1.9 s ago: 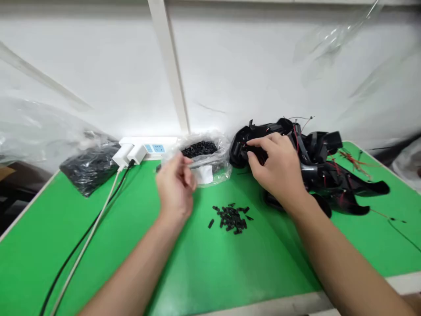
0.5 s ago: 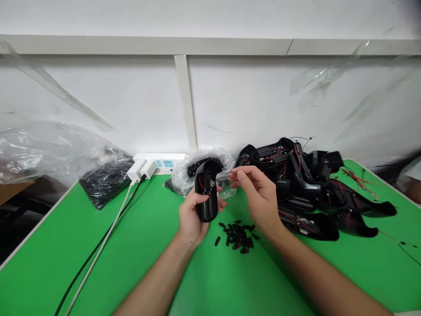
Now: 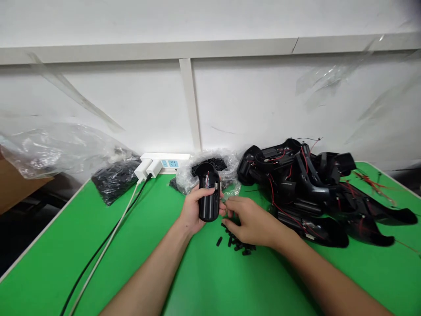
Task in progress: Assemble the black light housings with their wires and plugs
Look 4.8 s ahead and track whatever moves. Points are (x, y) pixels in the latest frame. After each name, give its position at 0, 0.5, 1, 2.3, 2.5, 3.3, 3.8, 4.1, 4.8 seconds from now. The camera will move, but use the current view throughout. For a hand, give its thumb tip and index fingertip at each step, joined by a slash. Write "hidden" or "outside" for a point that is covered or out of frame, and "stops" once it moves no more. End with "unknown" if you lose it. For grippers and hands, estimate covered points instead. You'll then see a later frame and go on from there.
black light housing: (209, 193) (211, 197) (210, 198) (217, 196) (217, 197) (218, 197) (215, 202) (219, 206) (221, 206)
left hand: (217, 190)/(216, 186) (224, 192)/(219, 188) (213, 188)/(209, 187) (224, 190)/(218, 189) (224, 191)/(218, 190) (224, 191)/(218, 191) (224, 196)/(219, 184) (225, 204)/(229, 189) (237, 218)/(235, 190)
right hand: (228, 222)/(231, 221) (227, 219)/(230, 221) (228, 199)/(225, 200) (226, 195)/(227, 191) (226, 194)/(226, 189) (224, 199)/(227, 190) (225, 198)/(229, 182) (227, 202)/(224, 177) (228, 211)/(225, 184)

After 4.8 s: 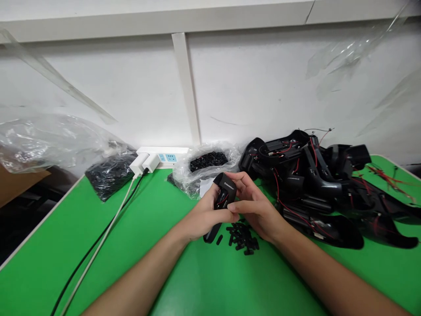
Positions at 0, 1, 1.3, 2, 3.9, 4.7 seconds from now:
black light housing: (220, 202) (223, 203) (221, 206) (224, 196) (215, 210) (208, 208)
left hand: (238, 216)/(237, 185) (241, 216)/(239, 186) (238, 208)/(233, 189) (216, 203)/(228, 181) (228, 206)/(222, 186) (223, 202)/(219, 190)
right hand: (229, 208)/(226, 179) (226, 197)/(222, 170) (229, 195)/(225, 167) (232, 189)/(230, 192) (232, 193)/(223, 178) (226, 209)/(222, 175)

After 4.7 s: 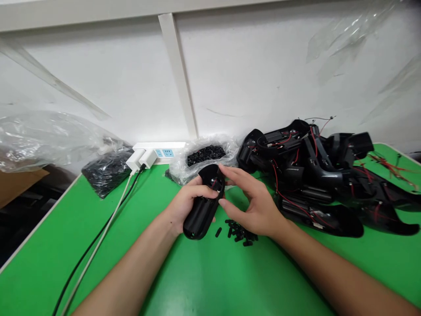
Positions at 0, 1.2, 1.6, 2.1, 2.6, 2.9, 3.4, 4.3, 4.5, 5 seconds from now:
black light housing: (205, 202) (203, 193) (194, 190) (155, 160) (155, 167) (153, 167) (151, 182) stops
black light housing: hidden hidden hidden (273, 156) (270, 159) (271, 158) (219, 161) (179, 176) (185, 180) (196, 184)
small black plug: hidden hidden hidden hidden hidden hidden (218, 233) (218, 233) (215, 231) (220, 185)
left hand: (219, 195)/(216, 184) (218, 184)/(212, 177) (212, 182)/(209, 161) (165, 152)/(154, 152) (170, 160)/(151, 158) (161, 157)/(148, 152) (215, 187)/(202, 151) (173, 166)/(187, 155) (188, 171)/(195, 161) (205, 176)/(201, 169)
right hand: (222, 202)/(217, 168) (226, 194)/(219, 170) (242, 186)/(232, 173) (247, 169)/(251, 151) (253, 163)/(253, 154) (255, 162)/(254, 154) (230, 207)/(217, 197) (219, 232)/(211, 230) (221, 229)/(217, 235) (227, 189)/(220, 187)

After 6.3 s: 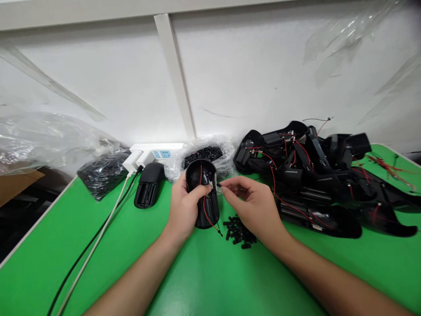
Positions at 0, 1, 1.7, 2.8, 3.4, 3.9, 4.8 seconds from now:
black light housing: (203, 194) (205, 197) (205, 197) (203, 205) (205, 207) (208, 210) (210, 204)
left hand: (212, 185)/(206, 182) (214, 186)/(207, 183) (215, 187)/(210, 180) (225, 212)/(217, 176) (226, 223)/(223, 176) (228, 224)/(225, 185) (224, 209)/(222, 179)
right hand: (222, 191)/(219, 188) (216, 192)/(219, 186) (216, 194)/(219, 186) (213, 203)/(214, 170) (215, 211)/(209, 177) (213, 203)/(211, 176) (219, 196)/(214, 172)

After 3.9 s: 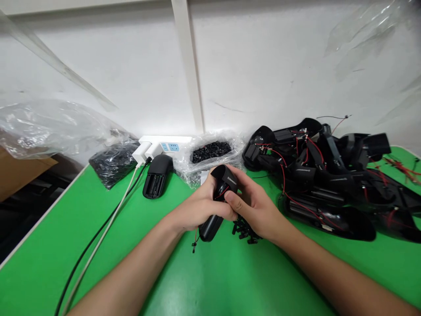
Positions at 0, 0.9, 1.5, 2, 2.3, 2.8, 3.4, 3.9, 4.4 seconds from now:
black light housing: (218, 202) (220, 196) (226, 190) (231, 190) (227, 190) (213, 181) (140, 152) (123, 155) (130, 166)
black light housing: (257, 147) (257, 147) (257, 147) (257, 147) (257, 147) (257, 147) (257, 147) (257, 147) (243, 155)
black light housing: (330, 219) (330, 219) (330, 219) (330, 219) (330, 219) (330, 219) (330, 219) (330, 219) (311, 212)
left hand: (237, 217)/(234, 179) (235, 201)/(231, 173) (217, 201)/(228, 181) (219, 207)/(228, 189) (217, 203)/(226, 186) (221, 180)/(216, 167) (157, 150)/(133, 133) (148, 148)/(119, 141) (173, 143)/(163, 141)
right hand: (224, 195)/(220, 169) (230, 188)/(223, 165) (230, 180)/(230, 182) (233, 183)/(238, 190) (230, 180)/(229, 184) (241, 170)/(233, 163) (244, 177)/(246, 152) (251, 175)/(260, 156) (232, 203)/(229, 184)

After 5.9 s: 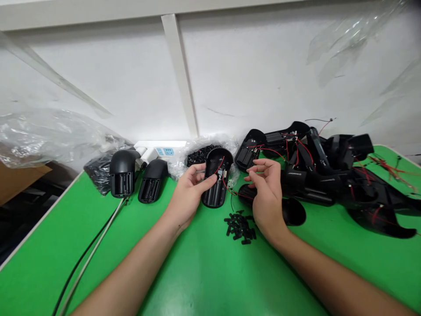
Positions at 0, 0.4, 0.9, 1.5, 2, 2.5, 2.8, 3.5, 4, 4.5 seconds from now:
black light housing: (216, 177) (215, 180) (218, 183) (222, 185) (221, 184) (210, 179) (197, 171) stops
left hand: (222, 175)/(210, 168) (221, 176)/(213, 169) (223, 181)/(216, 172) (224, 182)/(217, 173) (223, 181)/(217, 172) (211, 176)/(206, 170) (197, 169)/(195, 167) (205, 165)/(208, 161) (205, 182)/(212, 159) (207, 186)/(204, 167)
right hand: (253, 172)/(255, 164) (261, 164)/(260, 161) (238, 184)/(235, 182) (229, 200)/(237, 198) (236, 186)/(236, 187) (248, 166)/(246, 163) (256, 162)/(254, 159) (236, 181)/(231, 181) (235, 179)/(237, 186) (241, 211)/(232, 207)

